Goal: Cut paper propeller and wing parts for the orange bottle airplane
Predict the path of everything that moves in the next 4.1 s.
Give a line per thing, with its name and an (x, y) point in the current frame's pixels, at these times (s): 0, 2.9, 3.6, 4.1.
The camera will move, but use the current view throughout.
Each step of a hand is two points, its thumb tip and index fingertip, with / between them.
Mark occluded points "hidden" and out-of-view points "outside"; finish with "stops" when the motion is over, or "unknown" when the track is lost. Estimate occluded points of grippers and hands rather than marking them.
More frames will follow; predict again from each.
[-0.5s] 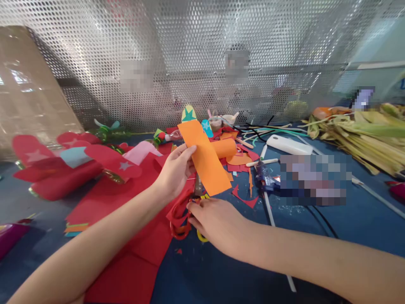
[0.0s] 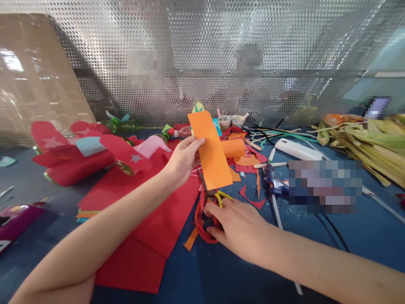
orange paper strip: (211, 150) (204, 143) (208, 147) (209, 152)
red and yellow scissors: (210, 203) (219, 208) stops
bunch of red and orange paper scraps: hidden (207, 186) (197, 236) (262, 135)
left hand: (205, 140)/(209, 140) (198, 135)/(202, 135) (201, 139)/(206, 139) (204, 142)/(210, 142)
right hand: (214, 225)/(210, 217) (198, 182)/(195, 183) (199, 241)/(192, 246) (255, 139)/(252, 135)

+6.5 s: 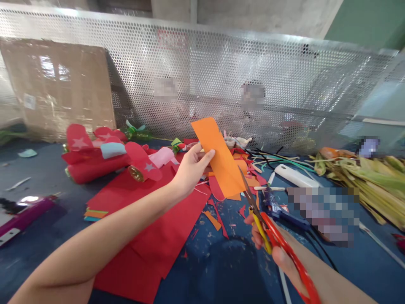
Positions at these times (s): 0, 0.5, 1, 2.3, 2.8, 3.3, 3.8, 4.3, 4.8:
orange paper strip: (220, 158) (221, 160) (221, 160) (223, 159) (230, 169) (229, 171) (231, 174) (236, 180) (236, 180)
red and yellow scissors: (266, 226) (265, 224) (264, 223) (267, 225) (267, 221) (267, 219) (267, 219) (267, 215) (267, 215)
left hand: (216, 151)/(217, 148) (218, 153)/(218, 150) (218, 153)/(219, 150) (225, 158)/(223, 151) (232, 168)/(232, 159) (233, 168)/(232, 160) (234, 168)/(232, 162) (243, 182)/(242, 171) (244, 181)/(242, 170)
right hand: (254, 246)/(244, 226) (250, 238)/(243, 227) (264, 238)/(263, 238) (254, 236)/(246, 223) (256, 230)/(252, 230) (274, 238)/(264, 237) (276, 243)/(269, 241) (273, 236)/(250, 219) (267, 232)/(257, 228)

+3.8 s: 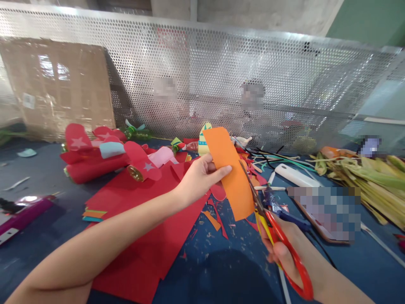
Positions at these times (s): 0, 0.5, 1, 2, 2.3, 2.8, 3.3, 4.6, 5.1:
orange paper strip: (230, 174) (235, 180) (236, 180) (249, 206) (249, 206) (247, 205) (251, 220) (237, 234) (235, 234)
red and yellow scissors: (267, 220) (267, 216) (267, 216) (271, 216) (270, 216) (271, 216) hidden (262, 203) (261, 206)
left hand: (233, 168)/(232, 162) (243, 182)/(241, 171) (244, 181)/(241, 170) (251, 186)/(248, 204) (251, 186)/(249, 203) (251, 186)/(247, 204) (258, 197)/(251, 215) (248, 201)/(241, 207) (242, 196)/(234, 208)
right hand: (276, 244)/(268, 242) (273, 237)/(250, 219) (267, 233)/(256, 229) (261, 232)/(241, 200) (262, 231)/(240, 201) (261, 228)/(239, 212) unknown

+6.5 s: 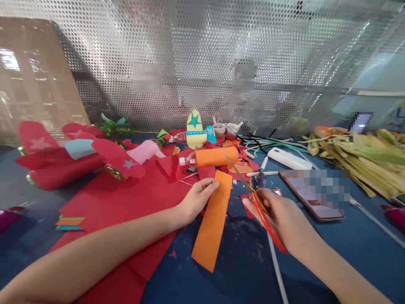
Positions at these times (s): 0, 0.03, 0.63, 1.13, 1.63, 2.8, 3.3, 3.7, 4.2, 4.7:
orange paper strip: (213, 220) (214, 219) (215, 220) (214, 220) (215, 219) (187, 175) (234, 250) (241, 266) (239, 264) (250, 270)
red and yellow scissors: (256, 203) (258, 203) (280, 229) (304, 238) (329, 261) hidden (227, 193) stops
cream white marker pen: (263, 173) (263, 173) (263, 173) (263, 173) (263, 173) (263, 173) (263, 172) (258, 156) (292, 186) (276, 216)
left hand: (222, 182)/(218, 191) (222, 182)/(218, 190) (224, 182)/(221, 188) (226, 183)/(223, 190) (227, 184)/(225, 191) (190, 142)/(193, 148) (241, 212)/(239, 220) (235, 235)/(243, 238) (230, 229)/(244, 202) outside/(259, 278)
right hand: (245, 200)/(256, 210) (248, 200)/(259, 210) (285, 234)/(288, 235) (310, 250)/(311, 248) (340, 277)/(344, 285) unknown

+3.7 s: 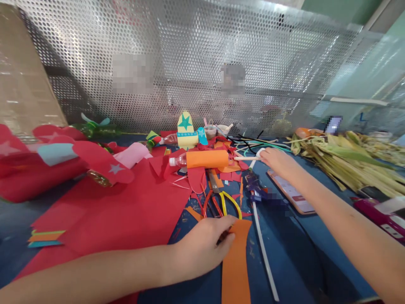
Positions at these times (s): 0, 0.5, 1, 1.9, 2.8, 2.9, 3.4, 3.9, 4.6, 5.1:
orange paper strip: (235, 266) (234, 265) (244, 268) (237, 261) (227, 254) (226, 250) (226, 250) (226, 250) (226, 250) (230, 247)
red and yellow scissors: (220, 197) (220, 197) (220, 197) (223, 192) (225, 177) stops
cream white marker pen: (248, 158) (279, 186) (267, 214) (233, 217) (233, 210) (230, 218) (232, 231) (235, 232) (249, 189) (237, 199)
left hand: (229, 236)/(237, 238) (224, 231)/(236, 203) outside/(252, 276) outside/(244, 264) (226, 243)/(221, 227) (226, 242)/(221, 236) (219, 240)/(221, 243) (222, 242)/(219, 248) (216, 237)/(225, 235) (226, 255)/(227, 237)
right hand: (259, 161)/(259, 160) (248, 183)/(252, 184) (238, 202)/(234, 204) (231, 203)/(231, 203) (225, 211)/(233, 218) (220, 223)/(231, 226) (215, 237)/(226, 237) (216, 238)/(227, 238) (247, 184)/(247, 190) (228, 198)/(238, 204)

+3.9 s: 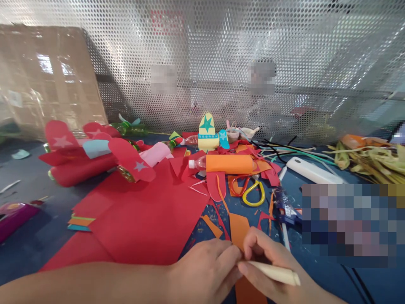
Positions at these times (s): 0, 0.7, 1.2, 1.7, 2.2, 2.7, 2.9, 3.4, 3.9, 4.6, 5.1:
orange paper strip: (247, 283) (247, 283) (253, 277) (252, 275) stops
cream white marker pen: (269, 271) (290, 213) (271, 224) (265, 224) (263, 226) (265, 225) (268, 223) (276, 222) (280, 224) (268, 229) (264, 228)
left hand: (245, 269)/(239, 274) (237, 259)/(247, 258) (247, 285)/(249, 260) (247, 285)/(250, 262) (247, 284)/(250, 262) stops
right hand: (238, 264)/(251, 265) (279, 200)/(279, 208) (253, 213)/(265, 223) (249, 215)/(261, 226) (247, 217)/(257, 226) (248, 214)/(259, 224) (253, 213)/(263, 223) (259, 213)/(270, 223) (264, 216)/(274, 226) (251, 219)/(260, 226) (247, 220)/(258, 228)

